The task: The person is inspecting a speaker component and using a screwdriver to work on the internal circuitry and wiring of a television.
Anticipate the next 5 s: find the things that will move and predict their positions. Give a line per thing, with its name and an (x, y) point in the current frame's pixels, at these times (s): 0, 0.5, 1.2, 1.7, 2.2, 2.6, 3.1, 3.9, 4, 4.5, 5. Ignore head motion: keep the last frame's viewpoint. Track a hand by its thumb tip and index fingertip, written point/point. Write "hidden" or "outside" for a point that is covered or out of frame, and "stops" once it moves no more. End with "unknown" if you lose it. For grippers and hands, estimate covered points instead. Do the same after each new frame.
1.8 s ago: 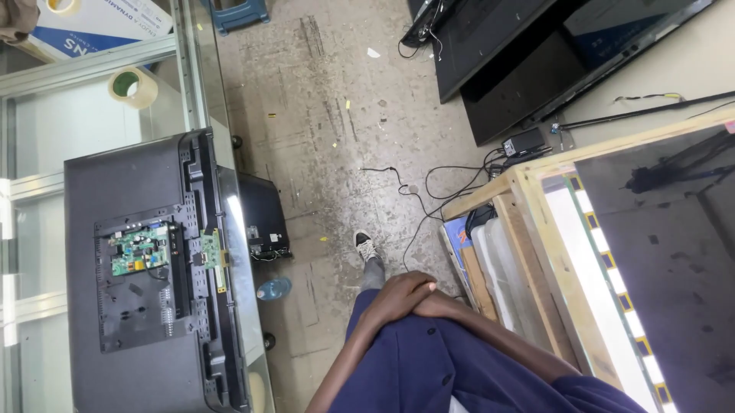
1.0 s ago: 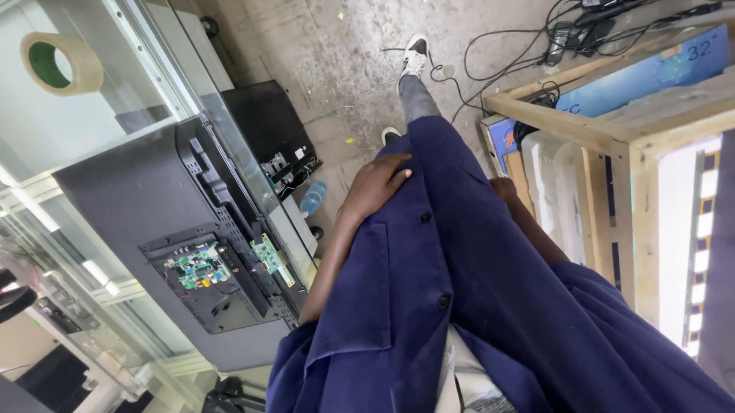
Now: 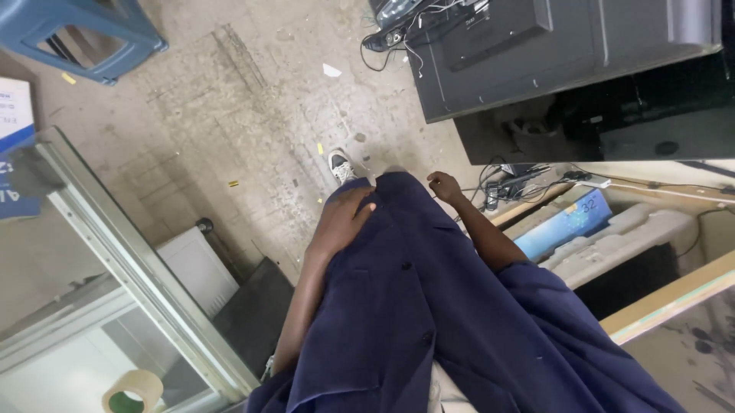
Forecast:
black plastic speaker housing: (416, 29) (416, 29) (418, 2) (335, 29) (230, 218) (253, 204) (305, 172) (340, 161) (342, 159) (341, 155) (337, 153)
long thin black trim strip: hidden hidden hidden hidden (251, 339) (297, 330) (334, 302) (359, 282) (361, 279) (364, 265) (359, 265)
left hand: (374, 205)/(375, 188) (375, 158)/(370, 155) (414, 132)/(403, 129) (386, 103)/(318, 88) (284, 294)/(289, 290) (295, 321)/(271, 314) (268, 412)/(254, 403) (286, 408)/(265, 390) (287, 412)/(270, 393) outside/(280, 401) outside
right hand: (431, 180)/(427, 175) outside outside outside (272, 404)/outside (281, 285)/(293, 284) (344, 211)/(355, 196) (373, 186)/(387, 166) (376, 175)/(390, 158) (380, 149)/(375, 150) (375, 147)/(374, 152)

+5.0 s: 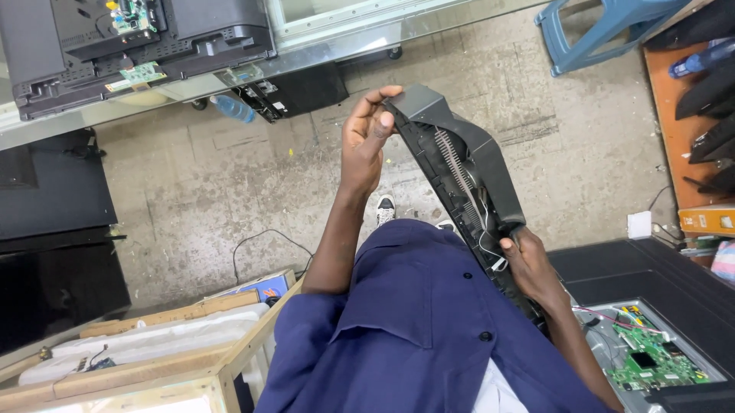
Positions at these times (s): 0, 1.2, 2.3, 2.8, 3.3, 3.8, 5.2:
black plastic speaker housing: (477, 201) (478, 194) (368, 130) (317, 135) (296, 134) (318, 131) (349, 136)
long thin black trim strip: (451, 209) (460, 202) (401, 123) (346, 121) (323, 121) (348, 115) (382, 116)
left hand: (388, 113)/(393, 87) (418, 161)/(445, 132) (380, 149)/(346, 124) (338, 150)/(302, 125) (317, 147)/(279, 125) (337, 138)/(294, 123) (376, 144)/(324, 134)
right hand: (519, 242)/(502, 238) (498, 194)/(481, 205) (365, 131)/(373, 104) (304, 127)/(310, 115) (276, 126)/(286, 114) (302, 127)/(307, 92) (367, 58)/(341, 78)

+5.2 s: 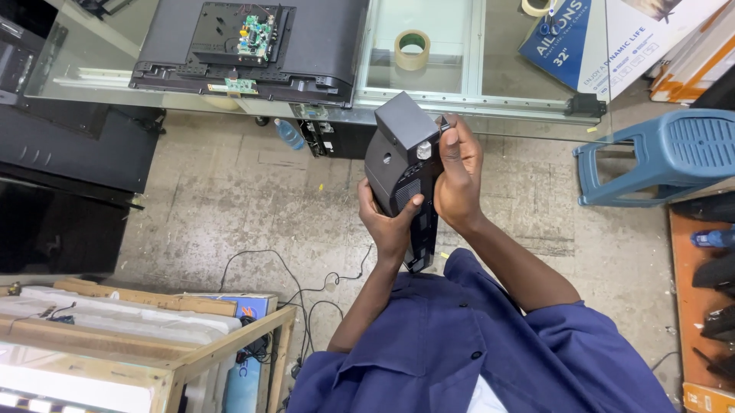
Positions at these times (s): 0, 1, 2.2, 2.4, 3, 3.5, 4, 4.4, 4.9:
black plastic speaker housing: (407, 178) (410, 191) (381, 185) (373, 177) (412, 101) (486, 93) (489, 73) (455, 98) (455, 98)
long thin black trim strip: (439, 172) (434, 211) (501, 142) (575, 138) (623, 302) (641, 301) (608, 273) (518, 202) (345, 160)
left hand: (423, 193)/(381, 172) (406, 182)/(377, 136) (383, 180)/(348, 137) (360, 168)/(318, 126) (263, 67)/(253, 22) (364, 118)/(360, 120) (389, 143)/(400, 155) (401, 178)/(386, 184) (281, 190)/(281, 170)
right hand: (448, 125)/(421, 133) (426, 157)/(409, 176) (526, 104)/(492, 122) (643, 115)/(617, 100) (695, 257)/(661, 261) (709, 269)/(671, 271) (667, 230)/(634, 237) (635, 176)/(594, 184) (481, 114)/(483, 125)

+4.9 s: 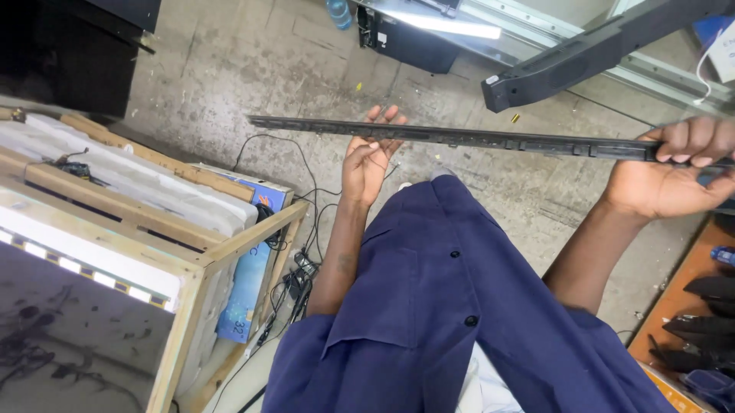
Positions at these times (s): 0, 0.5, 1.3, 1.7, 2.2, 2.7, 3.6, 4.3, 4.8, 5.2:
long thin black trim strip: (482, 139) (398, 45) outside outside outside outside outside outside outside outside
left hand: (379, 142)/(382, 111) (304, 62)/(298, 46) outside outside outside outside outside outside outside outside
right hand: (730, 165)/(707, 169) (644, 23)/(630, 20) outside outside outside outside outside (413, 10)/(424, 24) outside (419, 13)/(426, 8)

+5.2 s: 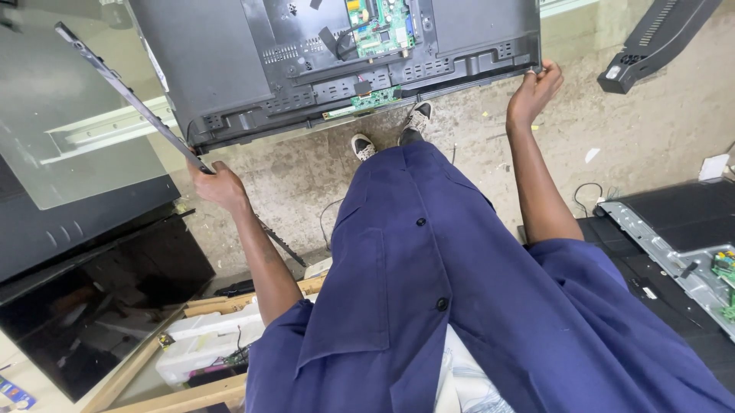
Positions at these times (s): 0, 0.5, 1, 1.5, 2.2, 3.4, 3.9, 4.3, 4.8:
long thin black trim strip: (202, 168) (197, 165) (197, 166) (200, 168) (200, 168) (208, 185) (231, 209) (310, 174) (310, 174)
black television with exposed green circuit board: (345, 52) (347, 48) (345, 51) (346, 51) (349, 51) (363, 49) (368, 53) (365, 74) (368, 75)
left hand: (213, 165)/(185, 152) (212, 166)/(181, 153) (210, 165)/(181, 153) (209, 162)/(185, 152) (209, 162)/(179, 153) (217, 179)/(184, 170) (234, 193)/(227, 189) (309, 167)/(294, 153) (316, 165)/(301, 150)
right hand: (534, 74)/(539, 65) (518, 70)/(515, 76) (508, 75)/(512, 71) (495, 77)/(501, 79) (492, 84)/(503, 80) (488, 88)/(488, 86) (481, 92)/(487, 88) (493, 98)/(493, 99) (492, 101)/(491, 99)

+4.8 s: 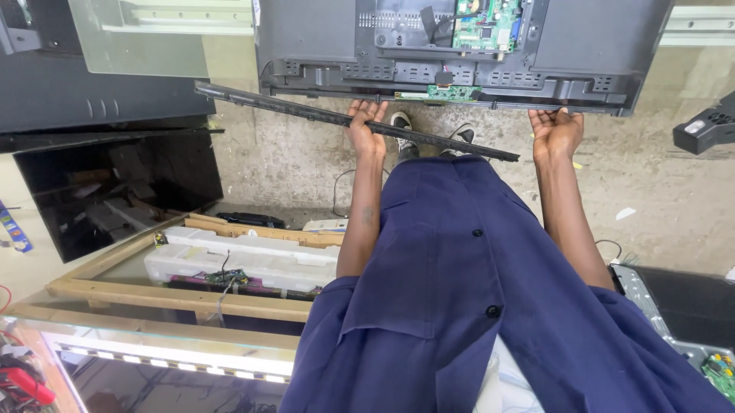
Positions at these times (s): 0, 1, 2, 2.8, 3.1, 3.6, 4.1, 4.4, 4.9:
long thin black trim strip: (362, 123) (371, 123) (381, 125) (388, 136) (404, 129) (402, 123) (416, 118) (427, 113) (426, 110)
left hand: (371, 116)/(363, 96) (382, 117)/(378, 100) (392, 117)/(394, 102) (366, 122)/(366, 108) (359, 119)/(360, 108) (356, 115)/(359, 107) (356, 109)/(362, 99) (361, 106)/(365, 98) (365, 108)/(368, 100)
right hand: (567, 110)/(566, 107) (566, 106)/(561, 109) (551, 107)/(546, 105) (463, 162)/(460, 139) (476, 143)/(474, 133) (475, 142)/(472, 136) (481, 131)/(484, 121) (492, 124)/(493, 118) (504, 122)/(498, 118)

